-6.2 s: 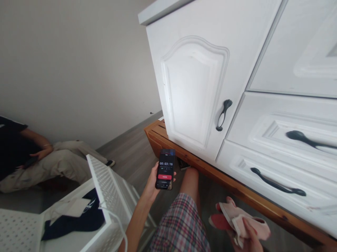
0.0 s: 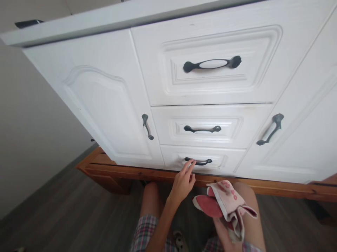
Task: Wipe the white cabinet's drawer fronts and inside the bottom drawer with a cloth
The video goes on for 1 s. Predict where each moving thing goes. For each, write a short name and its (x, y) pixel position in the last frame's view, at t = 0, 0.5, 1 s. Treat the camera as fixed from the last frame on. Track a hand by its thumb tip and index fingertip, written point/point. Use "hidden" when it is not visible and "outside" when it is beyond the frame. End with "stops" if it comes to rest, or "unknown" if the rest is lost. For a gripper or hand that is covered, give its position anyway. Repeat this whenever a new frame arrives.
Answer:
pink and red cloth: (225, 205) (224, 185) (222, 157)
white drawer with black handle: (199, 160) (202, 166) (200, 184)
left hand: (193, 176)/(197, 163) (196, 177)/(201, 170) (194, 200)/(201, 190)

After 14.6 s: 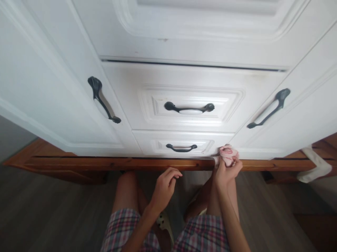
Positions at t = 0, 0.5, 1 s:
pink and red cloth: (227, 155) (226, 158) (241, 171)
left hand: (172, 179)/(181, 179) (183, 125)/(191, 109) (190, 114)/(191, 109)
right hand: (222, 158)/(233, 159) (221, 157)/(231, 158) (242, 166)/(242, 171)

